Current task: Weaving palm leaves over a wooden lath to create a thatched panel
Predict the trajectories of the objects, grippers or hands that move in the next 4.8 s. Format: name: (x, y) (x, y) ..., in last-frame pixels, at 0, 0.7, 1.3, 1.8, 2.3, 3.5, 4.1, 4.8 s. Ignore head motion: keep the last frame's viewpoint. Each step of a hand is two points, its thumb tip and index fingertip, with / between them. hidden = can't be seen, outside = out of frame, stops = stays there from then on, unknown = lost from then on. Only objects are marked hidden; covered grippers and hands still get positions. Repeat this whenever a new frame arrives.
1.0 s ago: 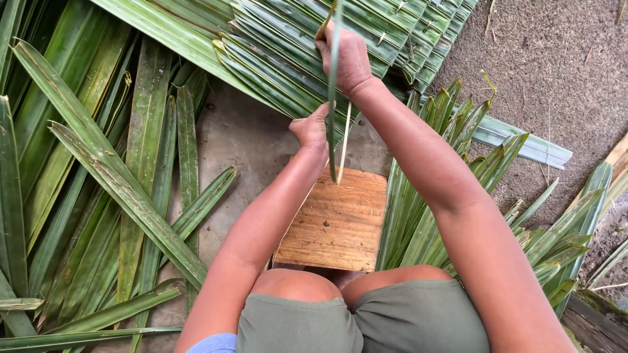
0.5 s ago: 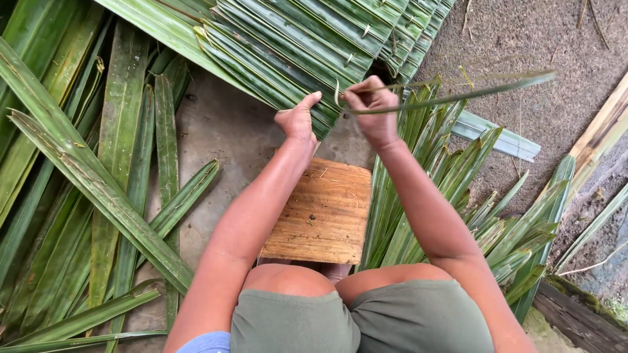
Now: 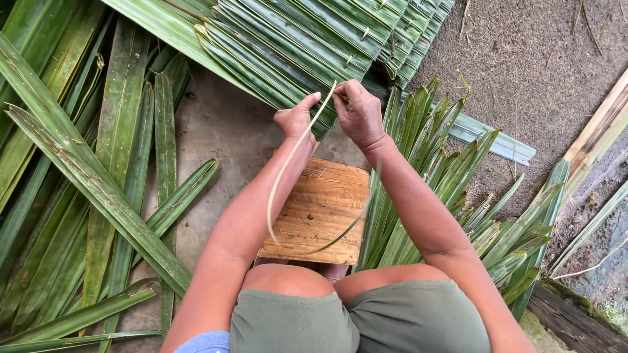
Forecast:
thin green stitching strip: (274, 233) (207, 192) (308, 133) (308, 133) (308, 133) (256, 114) (288, 104) (312, 90)
left hand: (320, 93)/(306, 102) (325, 92)/(309, 98) (315, 91)/(300, 102) (323, 91)/(309, 106) (328, 93)/(304, 103) (321, 88)/(295, 95) (323, 94)/(300, 101) (324, 98)/(308, 104)
right hand: (333, 94)/(336, 93) (325, 93)/(329, 94) (339, 115)/(340, 114) (328, 104)/(326, 114) (333, 104)/(327, 114) (328, 103)/(327, 113) (326, 101)/(326, 108) (331, 102)/(328, 108)

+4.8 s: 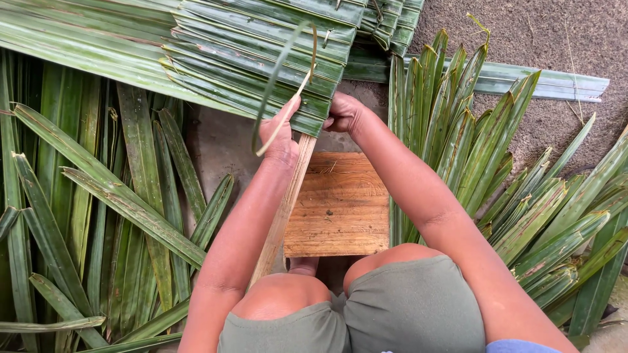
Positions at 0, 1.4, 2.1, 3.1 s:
thin green stitching strip: (265, 103) (403, 56) (208, 146) (214, 89)
palm leaf panel on wooden lath: (255, 57) (265, 50) (256, 52) (272, 35)
left hand: (305, 98)/(293, 107) (310, 102)/(308, 107) (288, 79)/(286, 98) (303, 87)/(293, 100)
right hand: (325, 95)/(323, 101) outside (270, 71)/(270, 65) (306, 112)/(306, 102)

